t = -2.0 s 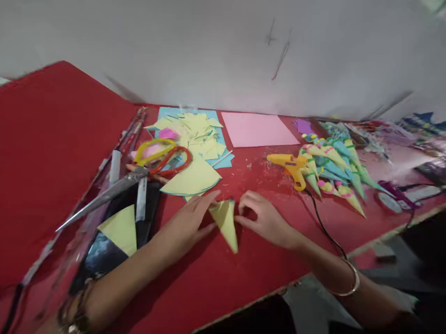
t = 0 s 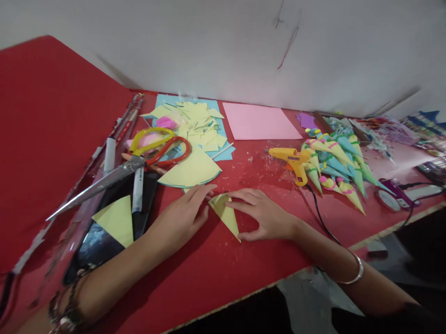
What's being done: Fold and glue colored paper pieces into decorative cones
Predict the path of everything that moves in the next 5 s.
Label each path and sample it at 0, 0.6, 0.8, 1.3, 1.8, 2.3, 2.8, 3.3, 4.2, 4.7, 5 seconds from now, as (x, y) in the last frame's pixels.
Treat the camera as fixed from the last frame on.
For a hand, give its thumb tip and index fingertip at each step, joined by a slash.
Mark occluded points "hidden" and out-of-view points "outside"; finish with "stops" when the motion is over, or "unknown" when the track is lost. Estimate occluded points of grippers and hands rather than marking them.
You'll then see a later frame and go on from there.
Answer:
folded yellow paper cone: (226, 213) (225, 215) (225, 215) (225, 216) (225, 220) (224, 220) (218, 195) (215, 215) (219, 222) stops
left hand: (205, 207)/(217, 191) (206, 207)/(219, 196) (206, 206)/(219, 196) (205, 204)/(215, 196) (204, 206)/(214, 204) (203, 203)/(211, 188) (208, 205)/(213, 200) (211, 203)/(210, 218) (202, 201)/(193, 224) (203, 198)/(203, 201) (203, 195)/(203, 205)
right hand: (238, 238)/(224, 206) (262, 195)/(256, 204) (256, 208)/(257, 220) (240, 215)/(223, 221) (225, 209)/(215, 206) (223, 214)/(213, 196) (228, 194)/(230, 195) (214, 217)/(221, 222) (217, 217)/(225, 226) (217, 218)/(228, 228) (218, 218)/(230, 228)

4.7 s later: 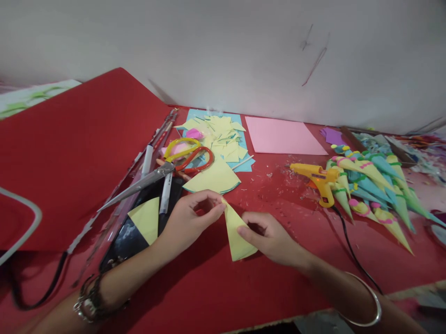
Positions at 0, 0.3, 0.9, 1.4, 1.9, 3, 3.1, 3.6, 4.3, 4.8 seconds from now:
folded yellow paper cone: (238, 235) (238, 235) (238, 236) (238, 236) (237, 236) (239, 230) (240, 229) (253, 199) (246, 204) (244, 206)
left hand: (224, 206)/(224, 209) (225, 203)/(223, 213) (223, 205)/(224, 212) (223, 206)/(223, 209) (223, 205)/(222, 211) (225, 205)/(223, 215) (225, 205)/(225, 214) (220, 198)/(217, 208) stops
right hand: (236, 228)/(246, 240) (237, 228)/(248, 240) (237, 231)/(248, 242) (236, 231)/(248, 241) (238, 232)/(252, 241) (239, 232)/(246, 237) (241, 231)/(244, 232) (258, 208)/(255, 206) (243, 211)/(231, 202) (251, 212)/(235, 205)

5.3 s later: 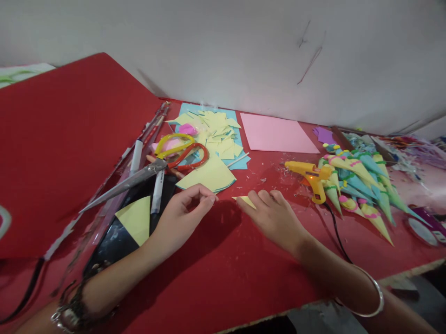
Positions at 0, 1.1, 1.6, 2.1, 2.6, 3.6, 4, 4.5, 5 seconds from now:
folded yellow paper cone: (247, 201) (238, 230) (237, 232) (237, 234) (236, 234) (234, 235) (233, 237) (232, 239) (236, 239)
left hand: (215, 196)/(212, 207) (229, 215)/(227, 210) (226, 212)/(219, 220) (226, 211)/(223, 218) (223, 208)/(220, 215) (218, 203)/(208, 220) (215, 199)/(207, 217) (205, 187)/(204, 206) (195, 186)/(197, 199)
right hand: (252, 207)/(239, 200) (235, 220)/(234, 232) (233, 224)/(237, 237) (234, 225)/(238, 238) (233, 225)/(239, 238) (231, 227)/(243, 239) (230, 227)/(246, 237) (230, 231)/(242, 242) (233, 227)/(247, 240)

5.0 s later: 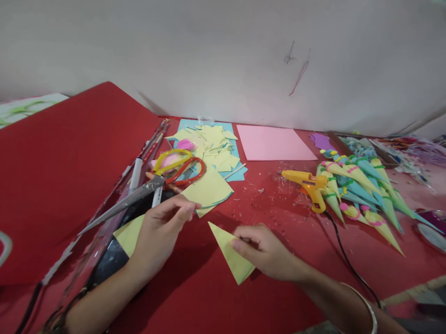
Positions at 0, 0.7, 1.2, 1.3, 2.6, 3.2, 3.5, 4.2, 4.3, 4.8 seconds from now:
folded yellow paper cone: (234, 256) (236, 251) (238, 248) (238, 248) (238, 257) (220, 228) (215, 218) (186, 210) (187, 216) (189, 172)
scissors with red and yellow handles: (157, 182) (157, 182) (157, 182) (157, 182) (157, 182) (157, 182) (157, 182) (147, 180) (144, 170) (254, 133)
left hand: (192, 202)/(194, 215) (197, 205)/(204, 208) (193, 202)/(194, 231) (202, 205)/(198, 210) (225, 253)/(221, 252) (195, 231)/(191, 248) (195, 226)/(198, 232) (184, 213)/(196, 203) (192, 220)/(198, 212) (189, 184)/(185, 198)
right hand: (231, 243)/(246, 256) (232, 240)/(247, 253) (234, 235)/(247, 248) (233, 236)/(247, 248) (224, 253)/(238, 260) (249, 178)/(235, 194) (201, 161)/(189, 155) (176, 178)/(166, 168) (174, 174)/(165, 162) (238, 154)/(238, 171)

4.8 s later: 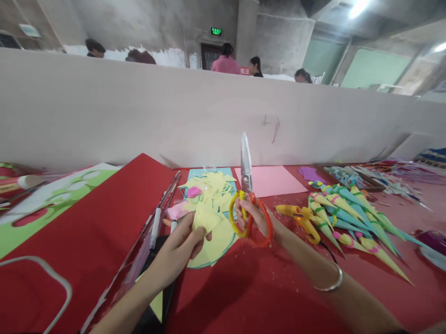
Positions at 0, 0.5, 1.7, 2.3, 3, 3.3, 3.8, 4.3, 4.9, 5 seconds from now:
folded yellow paper cone: (206, 217) (200, 193) (211, 199) (210, 199) (211, 198) (211, 199) (211, 199) (214, 204) stops
scissors with red and yellow handles: (247, 184) (254, 223) (253, 232) stops
left hand: (206, 226)/(203, 237) (204, 196)/(201, 207) (218, 202)/(208, 216) (217, 202)/(209, 216) (217, 201)/(209, 216) (217, 202)/(212, 215) (218, 203)/(213, 213) (223, 209)/(216, 218) (224, 215)/(210, 223) (224, 214)/(210, 223)
right hand: (238, 200)/(239, 212) (261, 261)/(254, 241) (259, 265)/(259, 249) (260, 264)/(258, 245) (259, 267)/(259, 248) (261, 263)/(262, 249) (262, 262)/(264, 249) (260, 262)/(258, 246) (260, 262)/(259, 248) (260, 262)/(263, 250)

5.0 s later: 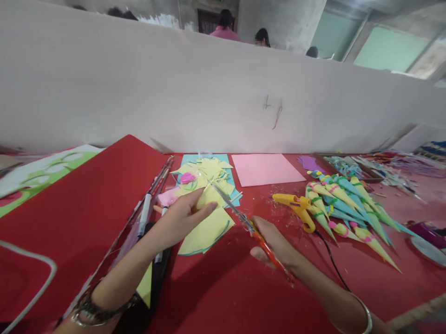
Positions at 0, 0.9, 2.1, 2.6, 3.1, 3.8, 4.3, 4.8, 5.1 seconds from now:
folded yellow paper cone: (205, 196) (201, 200) hidden (131, 261) stops
scissors with red and yellow handles: (247, 223) (242, 228) (243, 221) (248, 216) (237, 205) (239, 164) (243, 168) stops
stack of yellow and blue fan-shaped papers: (208, 230) (208, 230) (208, 230) (208, 230) (210, 227) (204, 231) (201, 244) (228, 250) (251, 250)
left hand: (215, 203)/(199, 212) (214, 196)/(214, 205) unknown
right hand: (251, 254)/(255, 239) (236, 247)/(257, 242) (243, 232)/(255, 232) (251, 227)/(263, 229) (244, 210)/(243, 228) (234, 167)/(237, 164) (222, 187)/(219, 175) (250, 236)/(249, 240) (262, 253)/(255, 256)

